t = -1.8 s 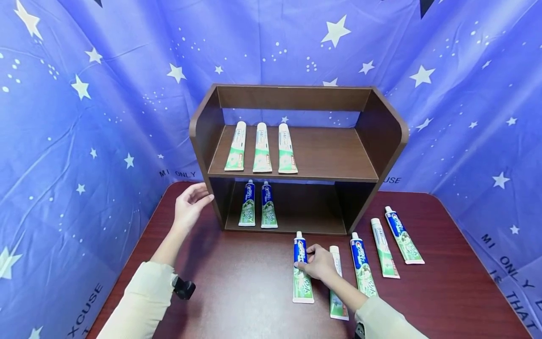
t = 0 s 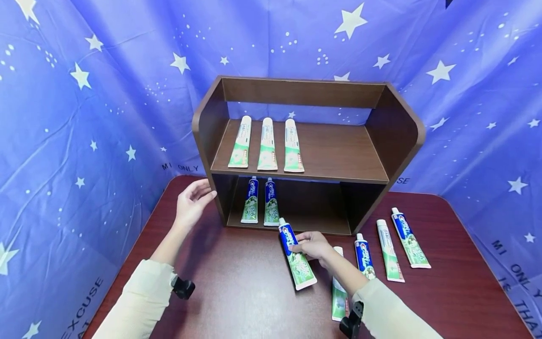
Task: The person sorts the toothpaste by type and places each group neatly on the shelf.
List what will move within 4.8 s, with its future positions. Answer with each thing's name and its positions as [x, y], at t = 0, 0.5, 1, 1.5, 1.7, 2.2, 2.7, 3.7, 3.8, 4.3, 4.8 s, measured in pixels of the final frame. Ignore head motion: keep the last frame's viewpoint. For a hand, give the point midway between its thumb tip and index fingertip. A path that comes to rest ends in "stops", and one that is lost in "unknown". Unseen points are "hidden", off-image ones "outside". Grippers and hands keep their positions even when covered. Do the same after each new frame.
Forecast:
blue and green toothpaste tube: [294, 254] [298, 228] [293, 206] stops
right hand: [295, 248] [299, 224] [297, 203] [296, 200] [295, 199] [296, 200] [299, 201] [306, 216] [307, 218] [319, 230] [341, 247]

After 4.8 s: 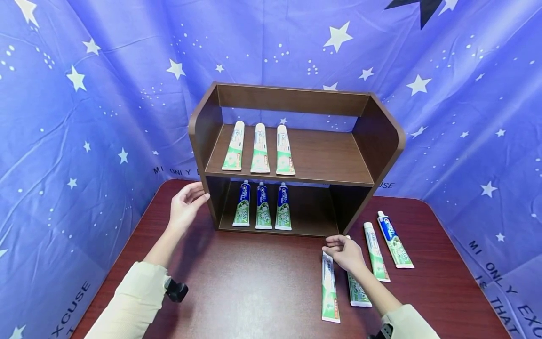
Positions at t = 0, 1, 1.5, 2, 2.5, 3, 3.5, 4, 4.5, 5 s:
white and green toothpaste tube: [329, 284] [327, 284] [326, 284] [323, 285] [321, 277] [320, 269] [320, 262] [327, 243] [331, 217] [327, 196]
right hand: [330, 247] [332, 273] [330, 276] [325, 278] [321, 268] [319, 258] [320, 249] [326, 228] [331, 204] [330, 184]

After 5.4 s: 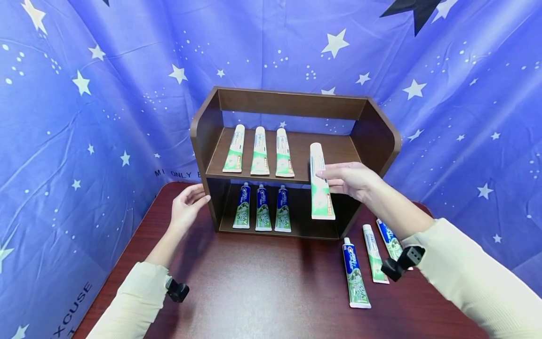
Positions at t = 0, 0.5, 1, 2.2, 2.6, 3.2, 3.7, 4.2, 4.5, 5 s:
white and green toothpaste tube: [320, 182] [318, 163] [313, 154] [306, 153] stops
right hand: [323, 172] [320, 155] [316, 148] [312, 147] [312, 148] [314, 146] [321, 151] [330, 168] [334, 185] [346, 215]

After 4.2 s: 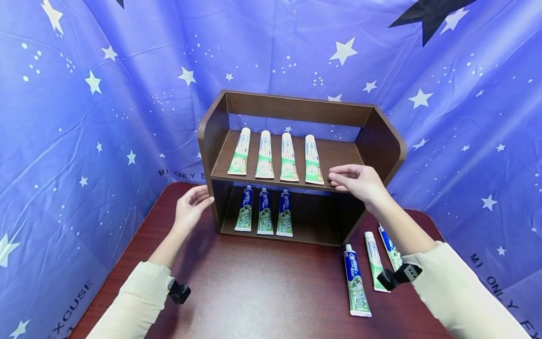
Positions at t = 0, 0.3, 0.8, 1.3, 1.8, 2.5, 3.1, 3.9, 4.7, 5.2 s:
right hand: [335, 174] [339, 190] [350, 221] [355, 241] [361, 258] [364, 272] [361, 274] [356, 277] [356, 278] [346, 277]

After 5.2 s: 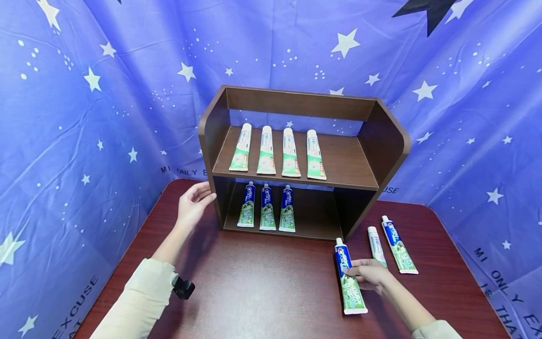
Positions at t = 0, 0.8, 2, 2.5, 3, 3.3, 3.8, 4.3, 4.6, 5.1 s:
blue and green toothpaste tube: [348, 276] [338, 256] [322, 228] [320, 223] [317, 218] [312, 214] [310, 211] stops
right hand: [349, 273] [338, 255] [324, 226] [322, 221] [319, 216] [316, 212] [313, 209] stops

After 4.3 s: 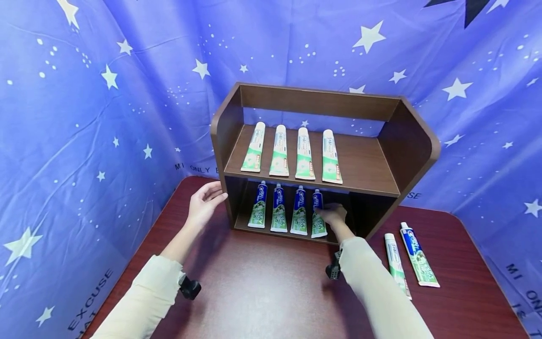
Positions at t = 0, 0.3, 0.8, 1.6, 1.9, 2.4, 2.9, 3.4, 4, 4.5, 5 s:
white and green toothpaste tube: [397, 266] [397, 266] [397, 266] [397, 266] [397, 266] [397, 266] [397, 266] [397, 266] [410, 285] stops
right hand: [325, 210] [324, 210] [325, 212] [328, 215] [330, 223] [338, 237] [355, 253] [382, 258] [398, 257] [403, 263] [400, 265]

